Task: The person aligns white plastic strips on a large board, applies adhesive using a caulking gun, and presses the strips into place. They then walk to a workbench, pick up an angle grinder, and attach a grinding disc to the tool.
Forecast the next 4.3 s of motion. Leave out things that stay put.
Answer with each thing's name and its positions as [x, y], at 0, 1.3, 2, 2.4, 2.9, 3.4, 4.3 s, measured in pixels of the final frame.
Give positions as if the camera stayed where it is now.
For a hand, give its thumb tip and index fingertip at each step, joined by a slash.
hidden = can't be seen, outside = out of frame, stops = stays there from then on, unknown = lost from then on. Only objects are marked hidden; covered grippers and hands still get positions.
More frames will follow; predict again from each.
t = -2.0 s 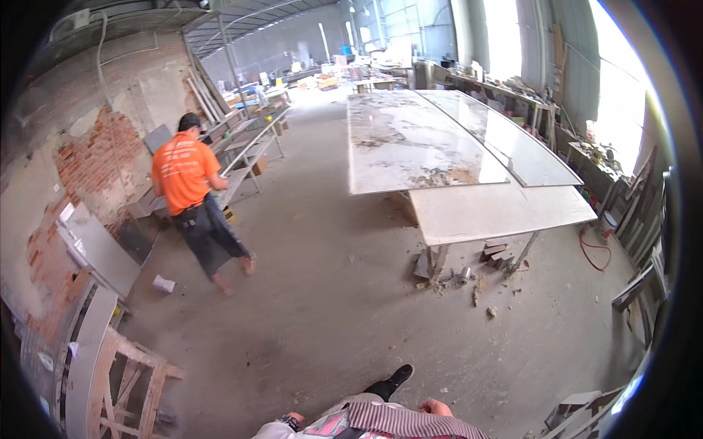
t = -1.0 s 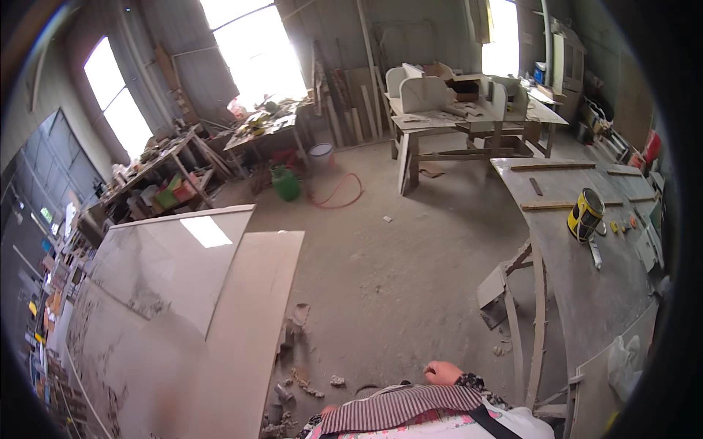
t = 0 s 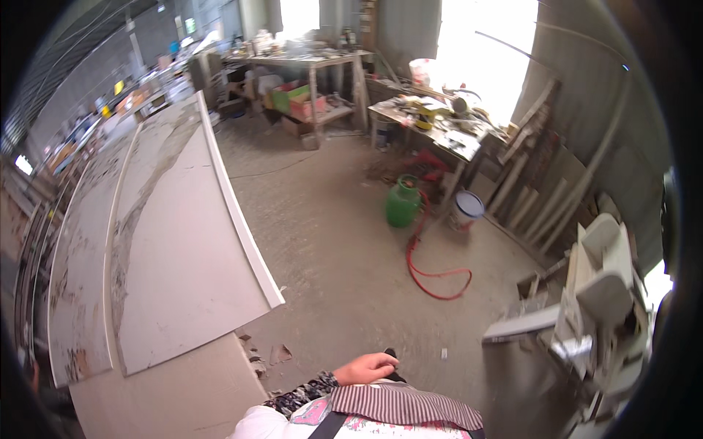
silver dished grinding disc: hidden hidden hidden hidden [274, 59] [273, 60] [248, 64]
left hand: [391, 369]/[396, 363] [318, 152]/[316, 156] [272, 113]/[272, 117] [259, 101]/[259, 104] [246, 90]/[246, 93] [242, 81]/[243, 82] [239, 71]/[242, 73]
right hand: [451, 405]/[449, 407] [393, 214]/[395, 215] [347, 162]/[348, 163] [326, 155]/[328, 156] [264, 80]/[265, 81] [270, 66]/[272, 62] [252, 64]/[251, 65]

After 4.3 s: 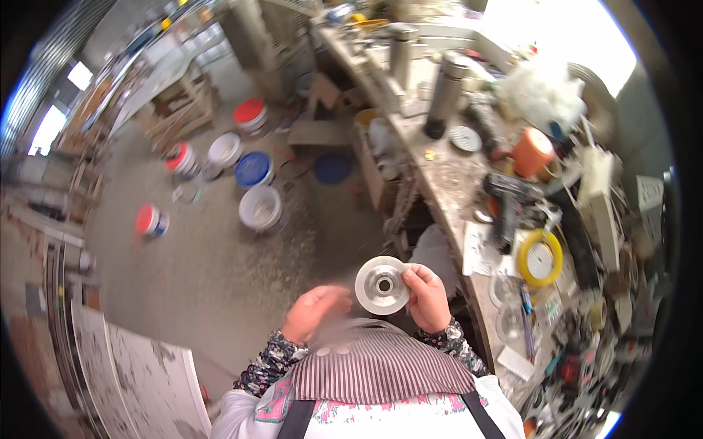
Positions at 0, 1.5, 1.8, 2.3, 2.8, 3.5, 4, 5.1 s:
silver dished grinding disc: [383, 285] [176, 243] [158, 231] [136, 207] [121, 190] [144, 189] [132, 198] [97, 329]
teal corded angle grinder: hidden [171, 156] [171, 156] [171, 156] [171, 156] [198, 165] [171, 166] [77, 270]
flat gray cutting disc: hidden [176, 151] [176, 151] [176, 151] [176, 151] [174, 153] [172, 154] [70, 268]
left hand: [332, 293]/[345, 294] [180, 259]/[180, 258] [156, 240]/[158, 237] [137, 207]/[138, 205] [122, 189]/[124, 191] [143, 188]/[148, 193] [131, 197]/[138, 201] [88, 295]/[91, 303]
right hand: [408, 271]/[400, 269] [179, 215]/[183, 222] [162, 205]/[166, 212] [152, 175]/[155, 180] [152, 167]/[153, 171] [199, 160]/[201, 164] [168, 164]/[169, 169] [84, 268]/[82, 274]

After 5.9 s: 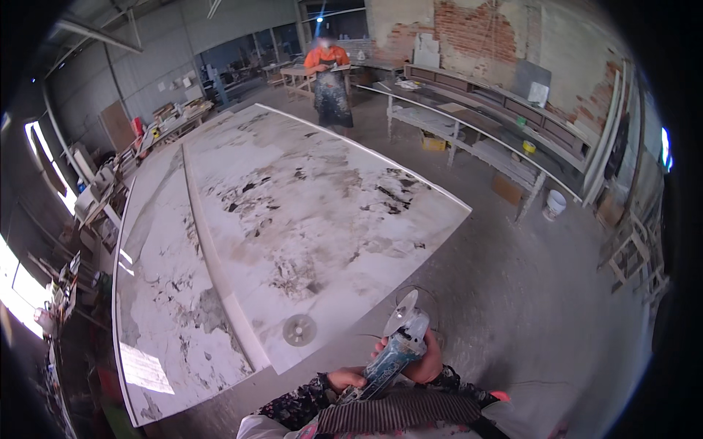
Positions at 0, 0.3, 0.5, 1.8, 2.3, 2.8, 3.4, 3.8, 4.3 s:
teal corded angle grinder: [393, 358] [398, 369] [403, 374] [410, 368] [405, 372] [408, 373] [407, 371] [406, 371] [400, 372]
flat gray cutting disc: [401, 313] [411, 323] [428, 331] [428, 335] [422, 337] [423, 339] [422, 337] [426, 337] [418, 323]
small metal lock nut: [400, 312] [407, 323] [410, 324] [431, 334] [431, 335] [430, 337] [426, 336] [393, 316] hidden
left hand: [362, 382]/[390, 375] [403, 351]/[413, 302] [435, 347]/[449, 313] [415, 332]/[422, 317] [420, 341]/[424, 320] [427, 353]/[428, 320] [422, 342]/[424, 330] [394, 323]/[398, 316] [397, 310]/[401, 317]
right hand: [430, 324]/[391, 328] [421, 346]/[400, 338] [404, 362]/[406, 341] [423, 337]/[406, 334] [410, 345]/[396, 334] [417, 342]/[400, 331] [418, 336]/[401, 325] [424, 336]/[403, 343] [414, 337]/[397, 349]

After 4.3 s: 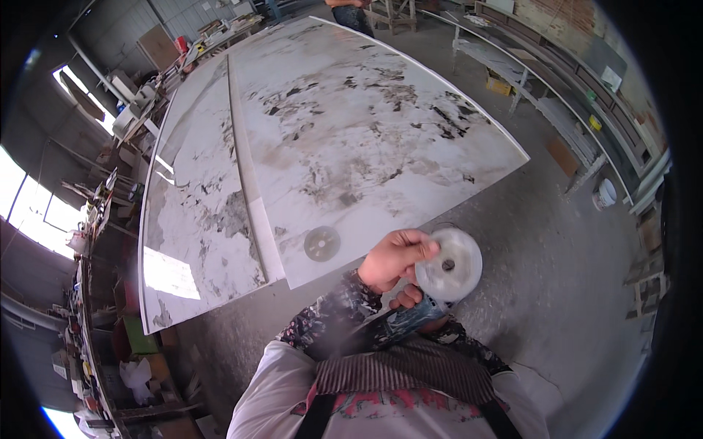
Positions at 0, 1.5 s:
silver dished grinding disc: [322, 244] [446, 272]
flat gray cutting disc: [448, 264] [385, 232]

